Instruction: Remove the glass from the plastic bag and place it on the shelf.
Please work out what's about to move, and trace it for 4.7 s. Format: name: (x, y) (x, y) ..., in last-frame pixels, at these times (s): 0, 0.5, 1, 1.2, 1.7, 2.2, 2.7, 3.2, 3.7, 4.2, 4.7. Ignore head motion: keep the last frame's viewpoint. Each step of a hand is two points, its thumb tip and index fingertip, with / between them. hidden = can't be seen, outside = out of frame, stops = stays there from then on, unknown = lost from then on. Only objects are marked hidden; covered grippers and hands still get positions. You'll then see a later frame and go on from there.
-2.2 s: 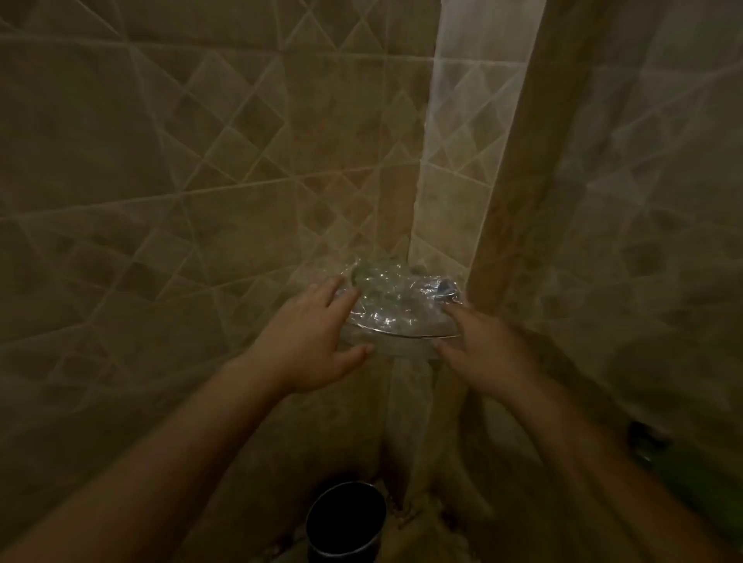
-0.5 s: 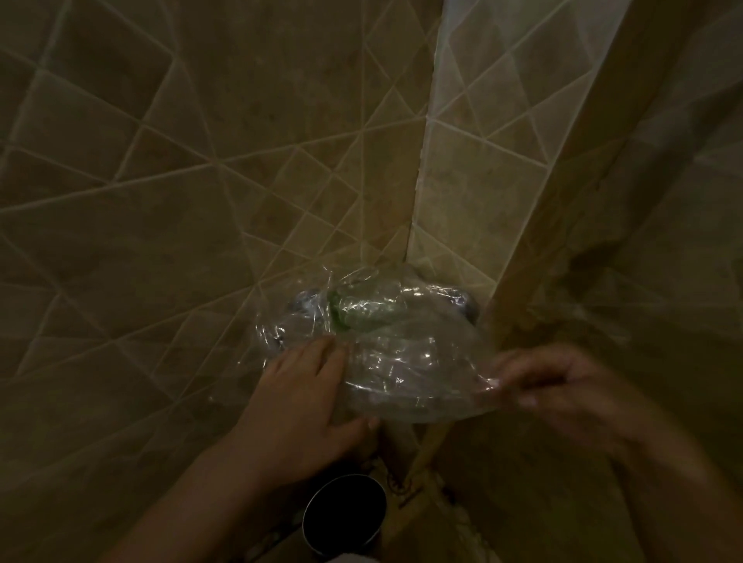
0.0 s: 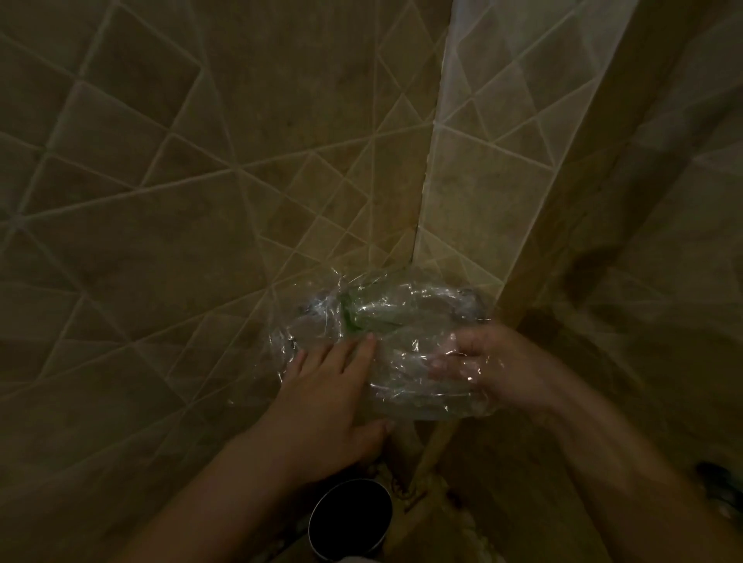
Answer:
clear plastic bag: (377, 346) (391, 347) (382, 371) (392, 366) (383, 355) (382, 356) (364, 358) (363, 361) (358, 373) (361, 372) (339, 388)
clear drinking glass: (412, 358) (569, 335) (437, 301) (439, 262) (421, 264) (417, 270) (412, 266) stops
green drinking glass: (374, 310) (374, 310) (374, 310) (374, 310) (374, 310) (374, 310) (374, 310) (474, 336) (353, 274) (364, 283) (368, 278)
left hand: (394, 422)/(376, 328) (397, 404)/(377, 312) (427, 365)/(432, 249) (441, 310)/(436, 222) (407, 346)/(400, 309) (404, 353)/(393, 293) (372, 383)/(368, 322) (377, 390)/(372, 358) (379, 401)/(372, 360) (365, 385)/(365, 377) (340, 418)/(338, 415)
right hand: (431, 369)/(427, 373) (631, 321)/(614, 310) (421, 374)/(448, 271) (414, 313)/(463, 183) (407, 283)/(433, 231) (416, 280)/(439, 226) (448, 368)/(442, 361) (497, 359)/(501, 364) (364, 290)/(372, 283) (371, 314)/(381, 304) (374, 302)/(388, 293)

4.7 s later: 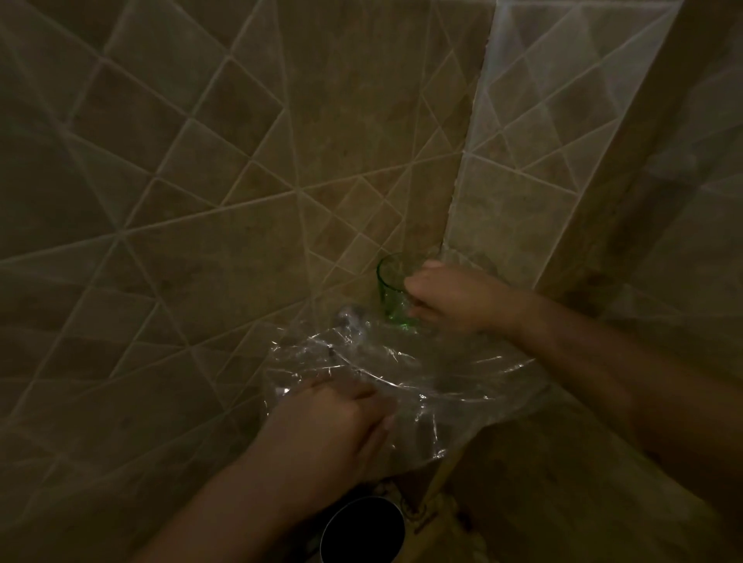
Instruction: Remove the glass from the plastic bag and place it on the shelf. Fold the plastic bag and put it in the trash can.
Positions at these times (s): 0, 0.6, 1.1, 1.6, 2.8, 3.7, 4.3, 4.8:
clear plastic bag: (389, 389) (393, 380) (420, 377) (432, 371) (497, 377) (461, 457) (472, 421) (479, 429)
clear drinking glass: (464, 265) (464, 265) (461, 282) (462, 275) (447, 272) stops
left hand: (394, 414)/(386, 415) (392, 427)/(396, 418) (419, 373)/(413, 348) (435, 364)/(428, 317) (464, 448)/(465, 401) (361, 453)/(373, 461) (354, 426)/(357, 402) (355, 426)/(334, 366)
right hand: (408, 312)/(422, 304) (530, 270)/(520, 262) (471, 298)/(464, 277) (481, 284)/(463, 274) (470, 445)/(456, 414) (559, 427)/(555, 439) (593, 406)/(591, 413) (611, 410)/(630, 362)

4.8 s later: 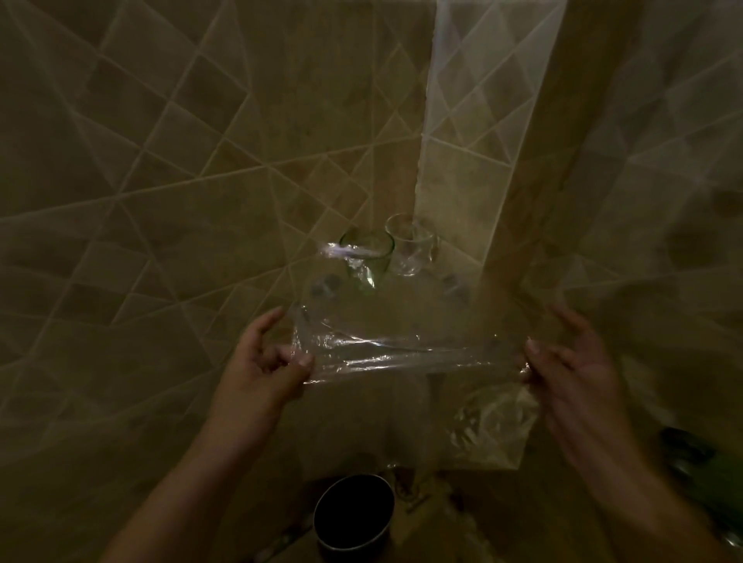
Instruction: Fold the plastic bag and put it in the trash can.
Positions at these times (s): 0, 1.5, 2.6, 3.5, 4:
clear plastic bag: (412, 360) (392, 380) (357, 451) (350, 524) (353, 532)
left hand: (310, 359)/(293, 309) (337, 369)/(347, 371) (322, 458)/(304, 476) (337, 559)/(337, 550) (337, 548)/(340, 549)
right hand: (525, 344)/(543, 304) (443, 349)/(445, 368) (403, 453)/(400, 455) (372, 531)/(381, 521) (369, 527)/(371, 526)

